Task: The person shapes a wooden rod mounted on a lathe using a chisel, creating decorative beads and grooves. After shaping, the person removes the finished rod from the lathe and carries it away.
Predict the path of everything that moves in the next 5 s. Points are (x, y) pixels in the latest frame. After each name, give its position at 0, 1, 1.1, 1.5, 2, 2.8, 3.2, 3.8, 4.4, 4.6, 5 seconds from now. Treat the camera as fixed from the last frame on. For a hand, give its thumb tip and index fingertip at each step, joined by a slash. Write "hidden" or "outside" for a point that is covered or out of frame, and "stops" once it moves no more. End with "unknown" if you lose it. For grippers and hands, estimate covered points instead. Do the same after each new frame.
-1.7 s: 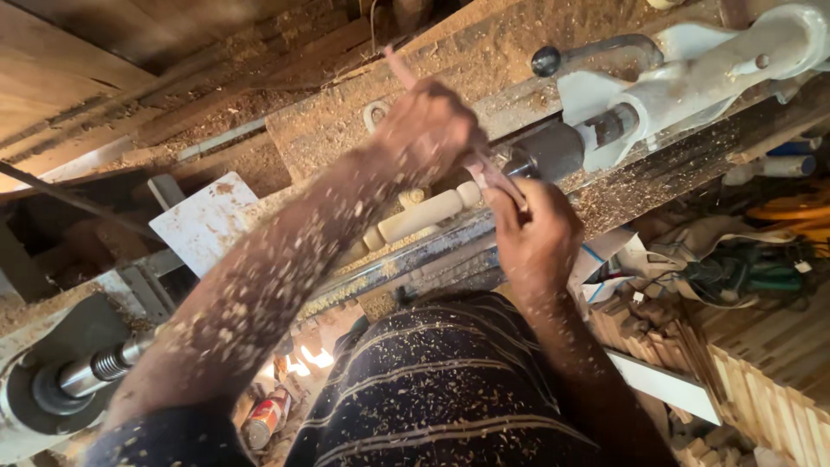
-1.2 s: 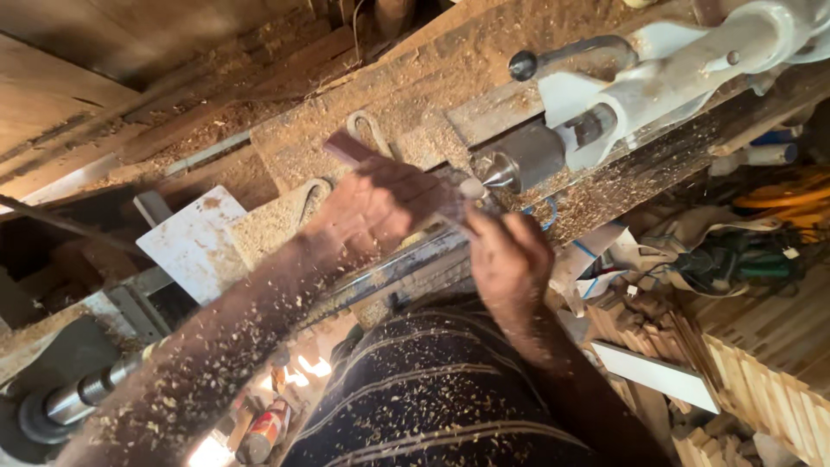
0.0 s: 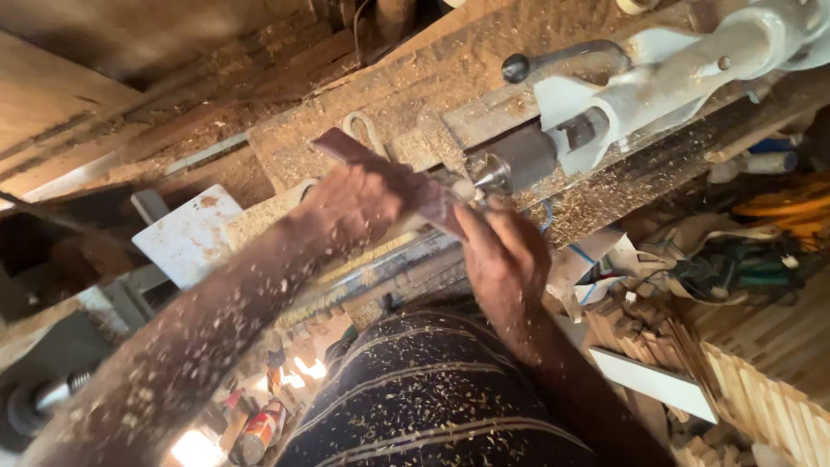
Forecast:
reddish-brown sandpaper strip: (405, 189) (312, 246) (338, 239) (310, 222) (276, 269) (301, 269) (293, 263) (346, 245) (273, 284) (248, 296) (198, 322)
left hand: (417, 183)/(429, 177) (307, 250)/(314, 242) (321, 232)/(345, 220) (323, 223)/(334, 208) (297, 276)/(296, 251) (307, 284)/(308, 278) (303, 304)/(349, 281) (354, 259)/(348, 250) (279, 296)/(294, 269) (256, 308)/(266, 279) (209, 335)/(230, 302)
right hand: (470, 221)/(465, 201) (372, 274)/(364, 257) (379, 276)/(374, 257) (364, 268)/(378, 255) (297, 310)/(294, 276) (302, 293)/(300, 268) (321, 277)/(316, 264) (370, 265)/(357, 235) (263, 312)/(262, 283) (236, 326)/(234, 297) (183, 361)/(180, 331)

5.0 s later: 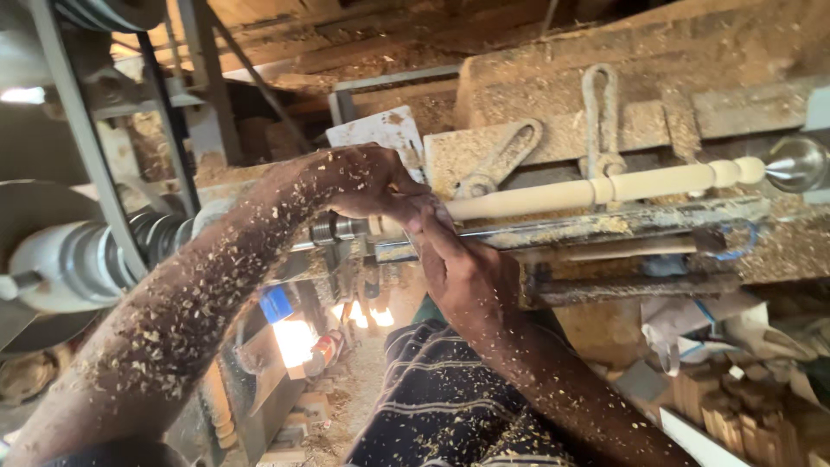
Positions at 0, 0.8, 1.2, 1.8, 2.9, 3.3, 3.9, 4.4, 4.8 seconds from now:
reddish-brown sandpaper strip: (425, 210) (413, 212) (422, 203) (398, 196) (441, 209) (484, 193) (447, 204) (419, 199) (440, 197)
left hand: (422, 228)/(437, 206) (408, 226)/(422, 215) (414, 206)/(406, 186) (406, 192)/(395, 172) (445, 203)/(457, 179) (469, 206)/(481, 179) (443, 215)/(451, 183) (406, 220)/(412, 183) (432, 209)/(430, 179)
right hand: (421, 238)/(423, 210) (408, 243)/(414, 210) (421, 241)/(440, 220) (384, 224)/(407, 235) (438, 241)/(445, 237) (486, 235)/(485, 236) (442, 233)/(447, 230) (416, 240)/(420, 232) (438, 228)/(442, 222)

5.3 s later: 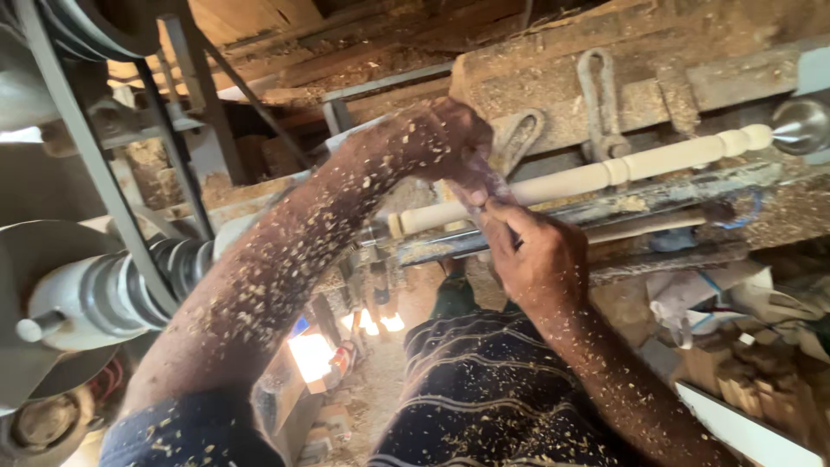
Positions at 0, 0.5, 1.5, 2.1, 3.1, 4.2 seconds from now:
reddish-brown sandpaper strip: (485, 180) (447, 202) (572, 165) (575, 146) (538, 166) (542, 180)
left hand: (482, 196)/(473, 163) (440, 206)/(432, 174) (571, 167)/(564, 148) (566, 141)/(544, 107) (554, 237)/(560, 231) (565, 237)/(571, 226)
right hand: (485, 219)/(492, 203) (447, 232)/(446, 213) (581, 204)/(578, 197) (613, 163)/(617, 134) (538, 144)/(530, 139) (551, 165)/(541, 157)

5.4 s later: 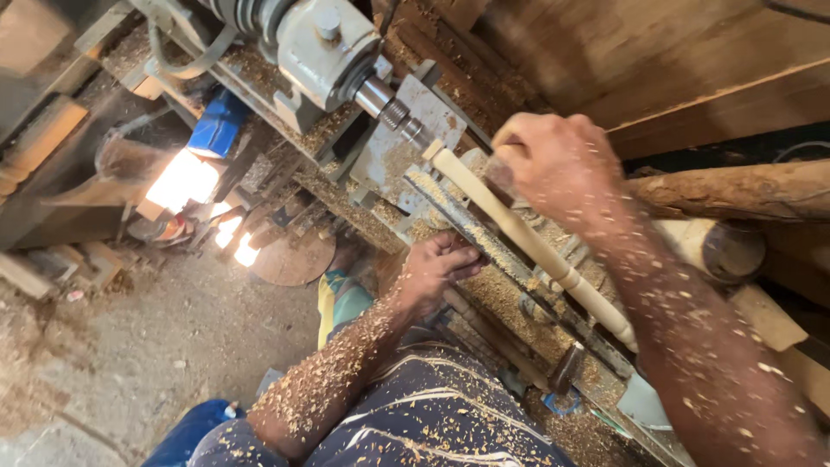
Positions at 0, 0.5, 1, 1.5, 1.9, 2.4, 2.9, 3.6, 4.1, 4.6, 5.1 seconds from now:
reddish-brown sandpaper strip: (490, 188) (485, 164) (470, 172) (463, 175) (476, 176) (568, 139) (490, 190) (486, 206) (544, 266) (538, 272) (584, 322)
left hand: (472, 250)/(473, 246) (429, 199)/(414, 180) (422, 216)/(424, 212) (426, 204)/(429, 201) (421, 205)/(428, 196) (468, 188)/(475, 160) (473, 180)/(439, 177) (470, 197)/(435, 193) (541, 262)/(508, 256) (522, 259)/(530, 252) (577, 307)/(577, 302)
right hand: (499, 144)/(499, 148) (547, 110)/(544, 108) (490, 151)/(489, 148) (477, 155)/(476, 162) (521, 174)/(516, 176) (610, 193)/(630, 183) (517, 199)/(501, 199) (525, 220)/(502, 212) (567, 287)/(549, 274) (540, 312)/(545, 296) (579, 352)/(590, 341)

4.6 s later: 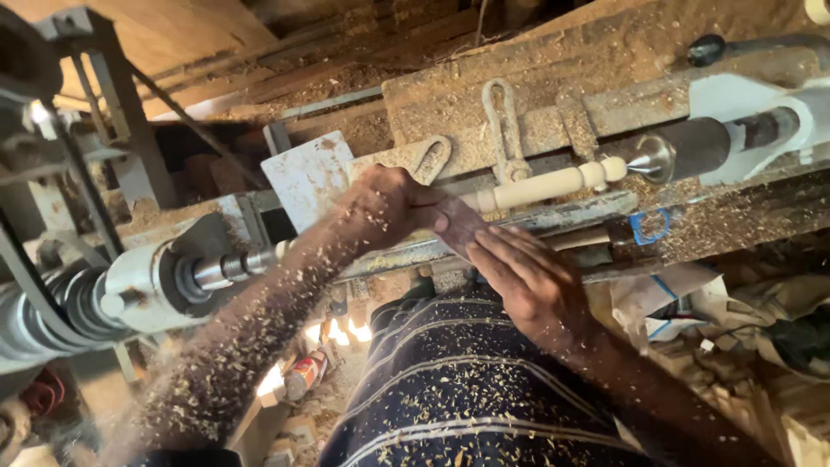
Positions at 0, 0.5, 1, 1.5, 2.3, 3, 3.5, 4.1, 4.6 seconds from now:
reddish-brown sandpaper strip: (456, 223) (538, 204) (611, 179) (576, 188) (576, 182) (525, 184) (412, 217) (460, 212) (547, 186)
left hand: (440, 222)/(444, 203) (526, 200)/(529, 185) (611, 167)/(599, 167) (574, 174)/(546, 181) (580, 175)/(571, 174) (527, 184)/(505, 181) (409, 217)/(410, 210) (456, 216)/(459, 205) (532, 179)/(529, 175)
right hand: (484, 261)/(473, 245) (564, 236)/(561, 219) (682, 195)/(647, 179) (620, 212)/(614, 198) (604, 206)/(603, 187) (558, 213)/(556, 188) (444, 240)/(424, 218) (490, 244)/(477, 220) (591, 215)/(591, 191)

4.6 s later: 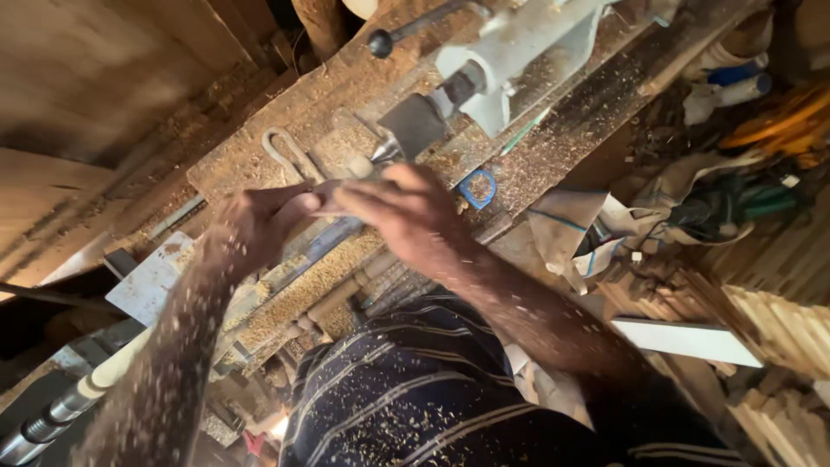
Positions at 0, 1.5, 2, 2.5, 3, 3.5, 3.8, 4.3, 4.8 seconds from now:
reddish-brown sandpaper strip: (327, 198) (467, 145) stops
blue-grey sandpaper piece: hidden (384, 170) (354, 187) (263, 265) (187, 332) (168, 315) (166, 336) (206, 305) (334, 211)
left hand: (301, 199)/(311, 195) (331, 201)/(319, 180) (333, 171)/(334, 173) (241, 256)/(239, 251) (156, 320)/(152, 315) (150, 322)/(132, 320) (160, 340)/(150, 348) (203, 305)/(193, 294) (321, 209)/(308, 206)
right hand: (361, 208)/(350, 188) (394, 165)/(402, 152) (339, 180)/(358, 166) (247, 263)/(264, 248) (168, 321)/(186, 309) (156, 308)/(168, 293) (144, 330)/(156, 319) (190, 296)/(204, 280) (303, 202)/(320, 183)

